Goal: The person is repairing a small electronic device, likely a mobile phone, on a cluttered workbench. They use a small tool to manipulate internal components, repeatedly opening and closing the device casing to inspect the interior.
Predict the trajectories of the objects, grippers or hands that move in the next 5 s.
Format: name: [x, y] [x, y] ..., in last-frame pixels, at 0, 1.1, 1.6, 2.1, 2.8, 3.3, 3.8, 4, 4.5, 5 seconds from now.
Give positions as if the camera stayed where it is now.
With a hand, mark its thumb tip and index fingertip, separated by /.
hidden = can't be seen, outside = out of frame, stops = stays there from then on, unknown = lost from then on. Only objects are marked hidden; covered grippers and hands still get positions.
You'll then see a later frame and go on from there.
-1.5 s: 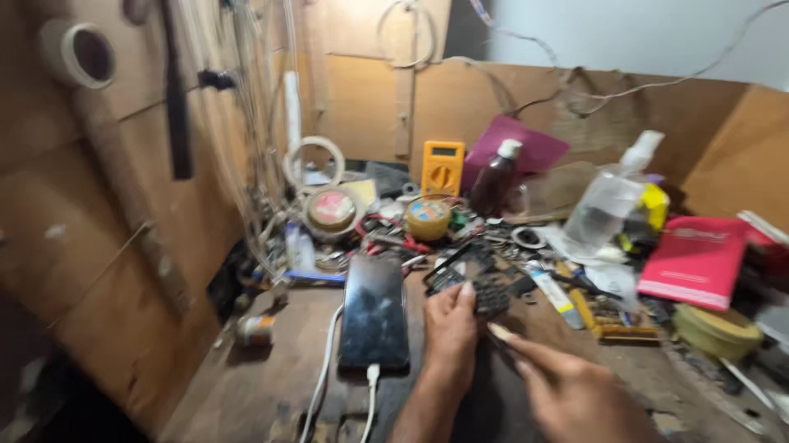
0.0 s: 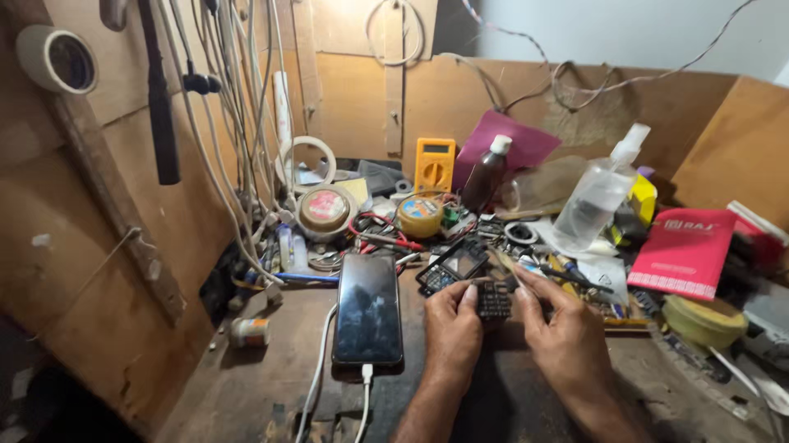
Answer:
rubber phone keypad: [493, 302] [482, 300] [477, 306] hidden hidden hidden hidden [460, 310] hidden hidden
white and green toothbrush: [518, 276] [549, 288] [534, 272] [544, 270] [516, 294] [555, 292] [561, 283] [559, 284] [543, 279] [520, 282]
small phone navigation button: hidden hidden hidden [516, 283] [493, 277] [501, 278] [512, 272] [517, 270] [528, 264] [504, 254]
left hand: [473, 287]/[491, 288] [466, 288]/[464, 276] [456, 285]/[444, 260] [511, 285]/[514, 271] [492, 282]/[484, 264] [492, 274]/[496, 274] [511, 299]/[501, 291] [508, 294]/[509, 288] [519, 269]/[524, 264] [494, 255]/[500, 250]
right hand: [510, 295]/[510, 270] [538, 298]/[558, 301] [522, 284]/[539, 284] [519, 281]/[517, 284] [524, 305]/[515, 270] [556, 297]/[557, 272] [561, 293]/[569, 290] [559, 292]/[567, 288] [545, 294]/[541, 263] [523, 299]/[522, 267]

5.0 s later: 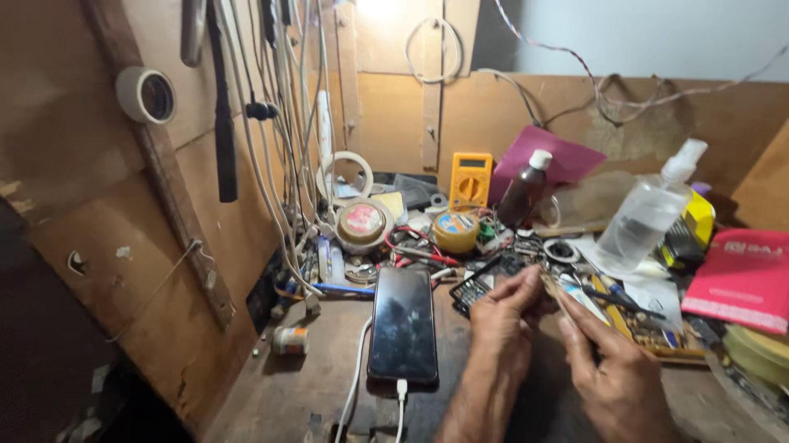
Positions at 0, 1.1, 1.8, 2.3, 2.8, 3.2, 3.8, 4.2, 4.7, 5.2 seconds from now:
white and green toothbrush: [561, 303] [560, 300] [581, 305] [590, 334] [580, 303] [588, 320] [560, 307] [571, 308] [562, 310] [559, 300]
small phone navigation button: [542, 273] [538, 278] [556, 284] [541, 282] [555, 280] [554, 281] [549, 284] [559, 282] [549, 285] [546, 280]
left hand: [532, 273]/[539, 268] [531, 287]/[540, 277] [544, 290]/[551, 282] [531, 284]/[535, 278] [545, 290]/[550, 279] [544, 289]/[547, 276] [550, 294]/[555, 282] [544, 286]/[551, 277] [538, 286]/[545, 277] [540, 291]/[548, 283]
right hand: [563, 320]/[562, 287] [568, 318]/[569, 281] [576, 322]/[575, 288] [587, 336]/[596, 313] [584, 321]/[585, 289] [587, 344]/[590, 311] [570, 322]/[572, 290] [569, 330]/[569, 293] [564, 326]/[563, 288] [575, 328]/[575, 291]

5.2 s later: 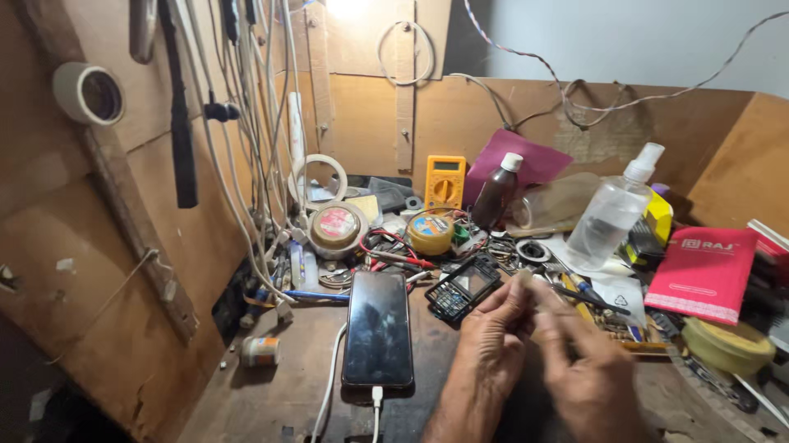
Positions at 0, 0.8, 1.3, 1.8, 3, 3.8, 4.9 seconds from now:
white and green toothbrush: [534, 299] [549, 310] [543, 341] hidden hidden hidden hidden
small phone navigation button: [521, 279] [520, 283] [527, 296] [525, 321] [507, 303] [499, 311] [498, 307]
left hand: [516, 290]/[524, 282] [516, 285]/[515, 276] [531, 310]/[521, 278] [487, 316]/[476, 316] [496, 313]/[504, 312] [494, 314]/[503, 316] [497, 312]/[495, 314]
right hand: [550, 327]/[549, 289] [562, 327]/[562, 299] [539, 307]/[537, 309] [536, 318]/[538, 322] [525, 303]/[527, 301] [512, 313]/[507, 307] [514, 305]/[509, 308]

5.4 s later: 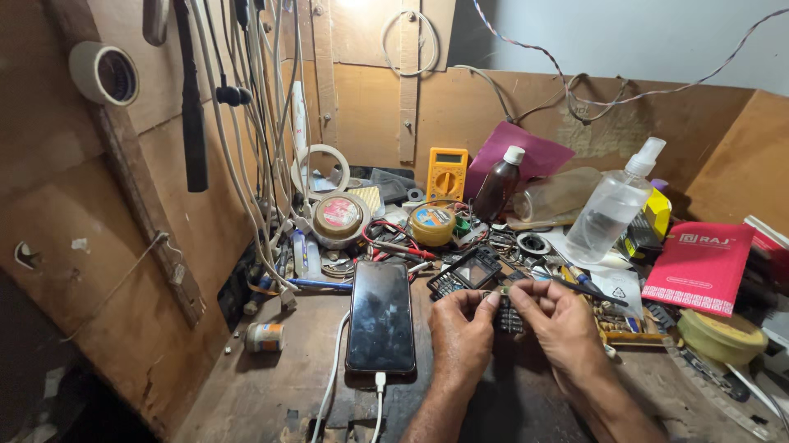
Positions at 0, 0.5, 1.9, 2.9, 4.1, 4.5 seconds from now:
black phone front casing: [465, 274] [465, 274] [465, 274] [465, 274] [485, 263] [482, 275]
rubber phone keypad: [509, 315] [506, 312] [506, 313] [526, 307] [548, 294] [535, 289]
left hand: [495, 292]/[492, 300] [493, 290]/[487, 282] [498, 292]/[491, 283] [454, 252]/[446, 240] [453, 249]/[490, 253] [455, 262]/[477, 249]
right hand: [517, 294]/[514, 290] [517, 299]/[510, 301] [517, 303]/[510, 295] [533, 302]/[533, 302] [558, 295]/[557, 286] [540, 281]/[539, 272]

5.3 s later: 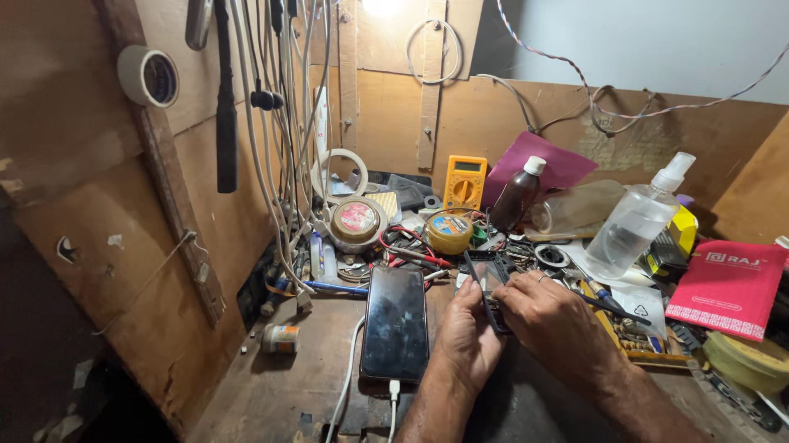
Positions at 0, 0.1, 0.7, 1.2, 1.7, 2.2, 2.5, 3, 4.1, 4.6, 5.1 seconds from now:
left hand: [476, 281]/[485, 263] [476, 283]/[483, 263] [469, 281]/[480, 265] [467, 280]/[476, 261] [473, 278]/[488, 266] [478, 282]/[487, 262] [480, 276]/[497, 263] [476, 279]/[490, 262] [476, 277]/[490, 257] [469, 275]/[477, 254] [465, 277]/[471, 254]
right hand: [508, 314]/[501, 300] [507, 314]/[500, 299] [503, 331]/[490, 302] [516, 327]/[512, 304] [509, 347]/[507, 314] [505, 347]/[509, 301] [495, 350]/[502, 301] [489, 349]/[498, 305] [522, 347]/[512, 312] [521, 339]/[522, 308] [508, 342]/[513, 305]

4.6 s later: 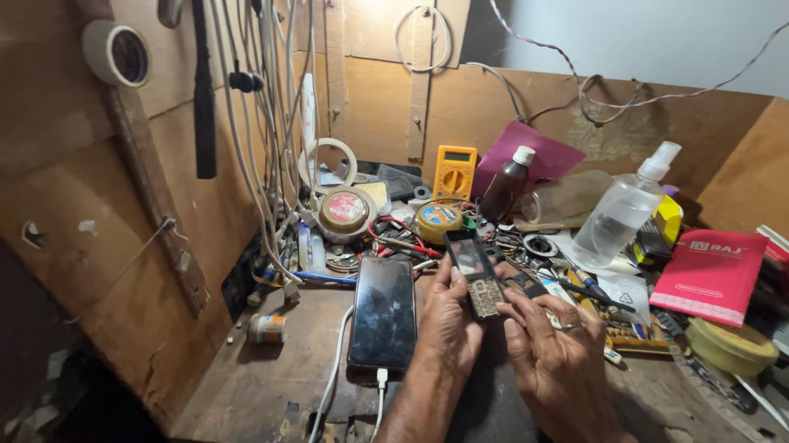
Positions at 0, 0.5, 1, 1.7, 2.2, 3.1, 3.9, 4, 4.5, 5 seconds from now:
right hand: [508, 327]/[509, 297] [495, 331]/[500, 294] [478, 332]/[491, 282] [479, 335]/[491, 287] [478, 340]/[483, 293] [480, 349]/[482, 310] [498, 344]/[488, 322] [499, 344]/[489, 325] [514, 325]/[507, 320] [510, 329]/[500, 321]

